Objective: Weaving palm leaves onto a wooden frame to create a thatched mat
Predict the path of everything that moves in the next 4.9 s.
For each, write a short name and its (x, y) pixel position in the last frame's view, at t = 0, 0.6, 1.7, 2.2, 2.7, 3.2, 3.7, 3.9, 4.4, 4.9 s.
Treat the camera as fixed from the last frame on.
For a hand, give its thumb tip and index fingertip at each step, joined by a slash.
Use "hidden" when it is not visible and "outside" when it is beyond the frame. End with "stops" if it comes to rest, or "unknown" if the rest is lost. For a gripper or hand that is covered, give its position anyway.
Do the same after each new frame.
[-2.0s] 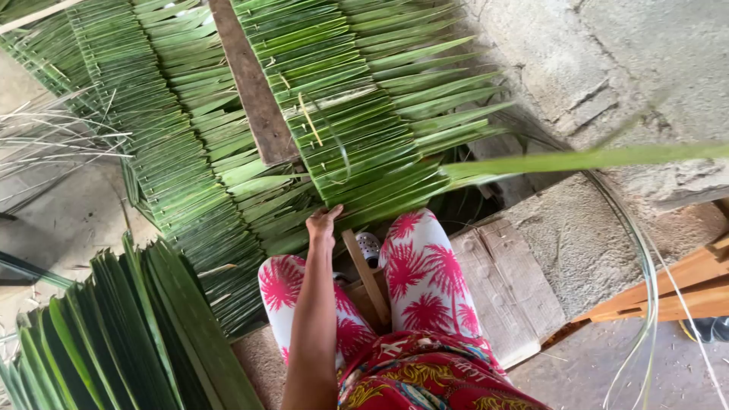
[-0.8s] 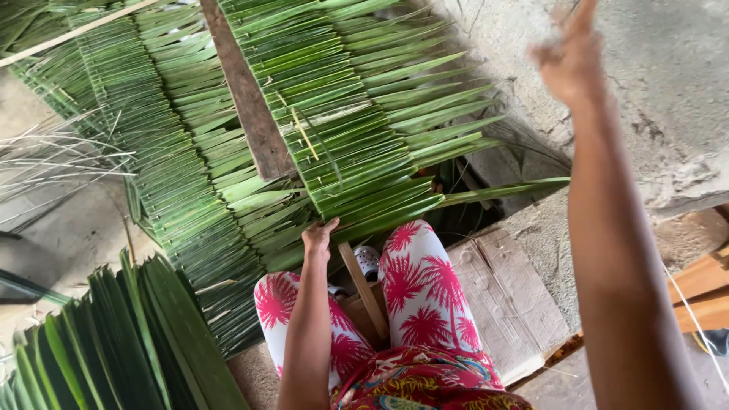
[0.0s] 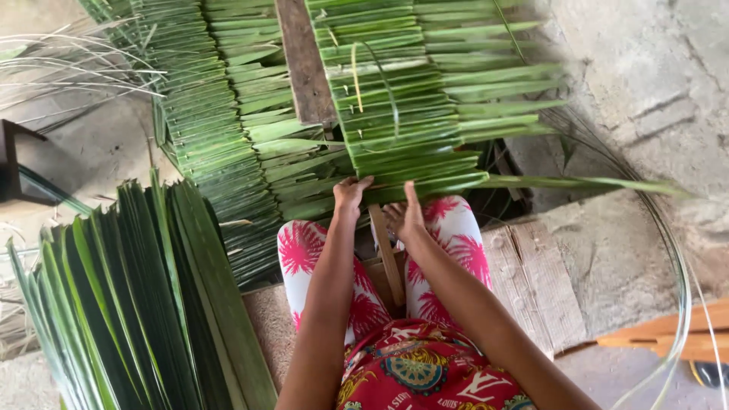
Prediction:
palm leaf mat on wooden stick: (399, 85) (403, 91) (408, 96) (410, 98) (410, 97) (406, 98) (406, 95) (409, 93) (413, 86) (404, 82)
thin stitching strip: (382, 74) (382, 74) (382, 74) (382, 74) (382, 74) (382, 74) (382, 74) (382, 74) (382, 74) (383, 57)
left hand: (373, 176)/(362, 177) (382, 178)/(374, 179) (366, 180)/(369, 186) (369, 184)/(372, 185) (367, 175)/(368, 182) (371, 174)/(373, 181) (372, 174)/(374, 181) (371, 174)/(373, 181) (367, 163)/(368, 176) (357, 104)/(354, 104)
right hand: (411, 178)/(400, 197) (433, 165)/(439, 184) (436, 183)/(432, 192) (438, 175)/(434, 185) (436, 173)/(435, 181) (431, 166)/(429, 175) (402, 173)/(399, 184) (393, 180)/(391, 190) (391, 162)/(391, 179) (381, 167)/(383, 184)

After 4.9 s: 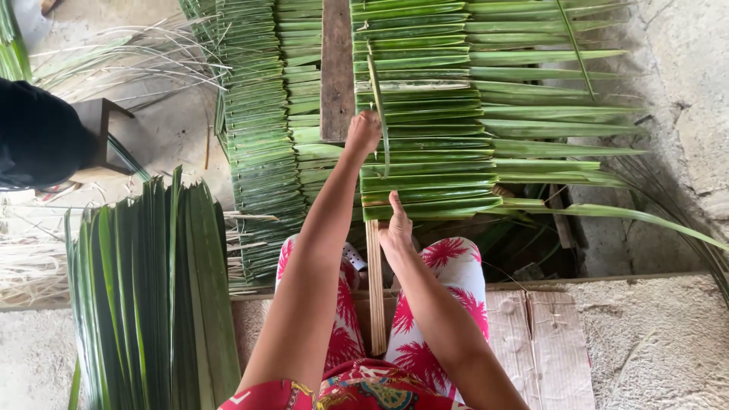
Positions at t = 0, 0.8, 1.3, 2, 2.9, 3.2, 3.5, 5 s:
thin stitching strip: (377, 97) (345, 156) (367, 161) (385, 139) (386, 148) (396, 135) (395, 141) (390, 156)
left hand: (380, 124)/(380, 123) (366, 166)/(367, 168) (374, 167)/(376, 172) (381, 167)/(375, 170) (357, 211)/(359, 198) (369, 213)/(371, 206) (386, 209)/(383, 204) (365, 198)/(369, 194)
right hand: (391, 195)/(396, 210) (385, 182)/(396, 205) (389, 182)/(397, 201) (391, 181)/(393, 194) (391, 177)/(400, 194) (393, 181)/(402, 196) (393, 180)/(400, 195) (394, 187)/(400, 202)

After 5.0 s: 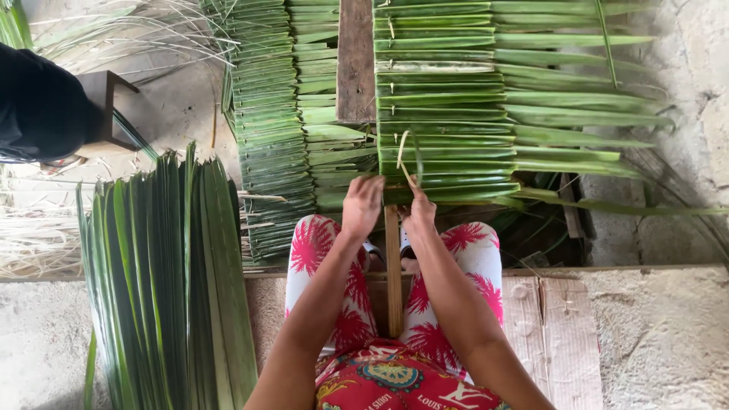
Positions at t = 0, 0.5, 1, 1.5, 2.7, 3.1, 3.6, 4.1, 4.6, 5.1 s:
palm leaf mat on wooden stick: (450, 93) (463, 98) (475, 104) (491, 96) (475, 96) (450, 108) (451, 112) (449, 116) (429, 109) (386, 116)
thin stitching strip: (412, 141) (417, 159) (366, 182) (398, 156) (422, 174) (422, 128) (402, 170) (401, 189) (368, 106) (368, 106)
left hand: (380, 185)/(383, 180) (391, 180)/(397, 178) (302, 138)/(324, 139) (393, 74)/(407, 80) (393, 207)/(413, 196) (415, 173)/(431, 177) (399, 212)/(407, 236) (402, 242)/(410, 268) (362, 241)/(382, 231) (372, 227)/(388, 226)
right hand: (409, 175)/(413, 190) (413, 179)/(419, 196) (417, 175)/(420, 197) (419, 177)/(420, 197) (415, 180)/(414, 199) (425, 180)/(400, 201) (421, 177)/(385, 190) (422, 176)/(384, 189) (427, 177)/(389, 194) (400, 213)/(398, 231)

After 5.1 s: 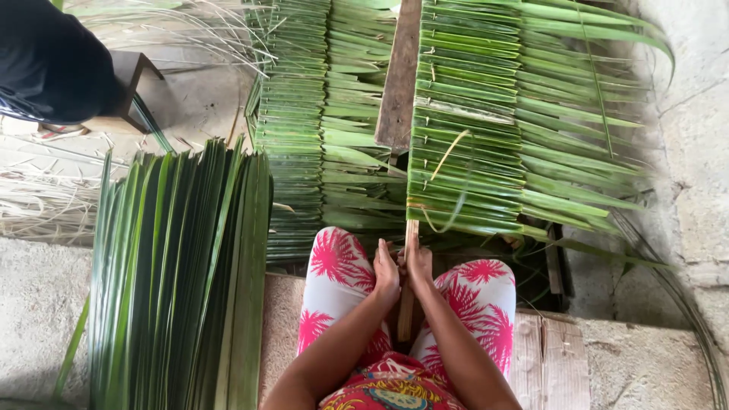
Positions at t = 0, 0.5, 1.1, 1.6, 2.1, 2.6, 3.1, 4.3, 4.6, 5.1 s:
palm leaf mat on wooden stick: (478, 120) (472, 93) (385, 159) stops
left hand: (379, 238)/(391, 242) (392, 237)/(411, 245) (385, 226)/(404, 232) (373, 213)/(392, 218) (369, 217)/(368, 212) (263, 289)/(248, 290) (252, 294)/(245, 294) (270, 290)/(268, 289) (259, 299)/(239, 294) (233, 296)/(230, 295)
right hand: (413, 226)/(405, 243) (422, 190)/(407, 212) (458, 243)/(433, 248) (453, 242)/(427, 250) (448, 223)/(434, 231) (428, 231)/(430, 237) (428, 234)/(429, 237) (280, 266)/(279, 261) (290, 267)/(298, 262) (281, 272)/(285, 266)

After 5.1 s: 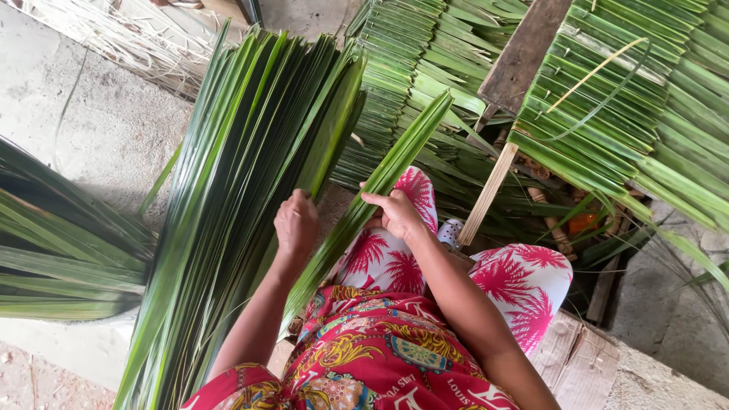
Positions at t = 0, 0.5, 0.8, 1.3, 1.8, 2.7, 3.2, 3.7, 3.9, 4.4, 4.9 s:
small bunch of long palm leaves: (378, 188) (369, 190) (367, 190) (369, 184) (370, 184) (382, 181) (613, 57) outside (614, 142) (514, 184) (485, 167)
left hand: (310, 202)/(307, 201) (320, 207)/(325, 193) (323, 215)/(328, 200) (329, 208)/(335, 193) (331, 211)/(337, 196) (340, 213)/(333, 186) (348, 214)/(332, 183) (428, 228)/(437, 204) (456, 246)/(465, 229) (453, 231)/(459, 219) (461, 231)/(470, 220)
right hand: (361, 196)/(364, 193) (361, 197)/(363, 193) (362, 197)/(365, 194) (361, 198)/(366, 195) (360, 181)/(365, 190) (366, 171)/(392, 185) (673, 69)/outside outside outside (547, 200)/(552, 210) (524, 184)/(512, 189)

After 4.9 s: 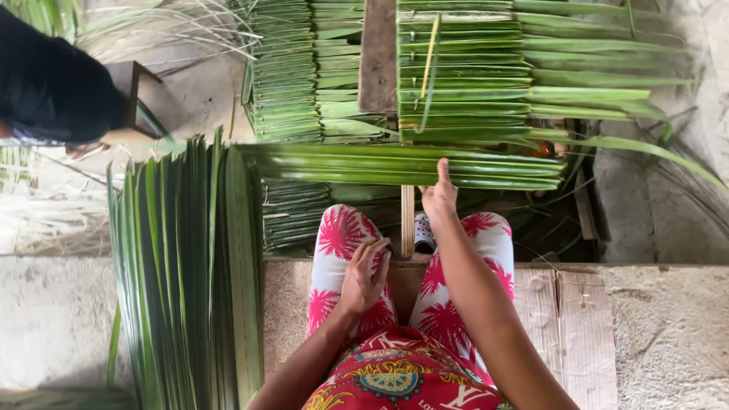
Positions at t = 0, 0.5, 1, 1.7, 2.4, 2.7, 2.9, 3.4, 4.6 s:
small bunch of long palm leaves: (404, 166) (403, 170) (400, 168) (401, 171) (412, 173) (429, 174) (436, 176) (467, 183) (495, 180)
left hand: (388, 254)/(390, 241) (397, 233)/(402, 223) (399, 163)/(397, 150) (404, 165)/(386, 159) (424, 167)/(393, 168) (426, 167)/(405, 170) (425, 167)/(406, 169) (428, 167)/(420, 170) (444, 167)/(436, 165)
right hand: (443, 165)/(439, 172) (431, 158)/(426, 172) (432, 163)/(428, 181) (425, 159)/(424, 184) (406, 139)/(406, 167) (411, 136)/(411, 166) (413, 145)/(413, 170) (430, 166)/(436, 188) (497, 171)/(497, 186)

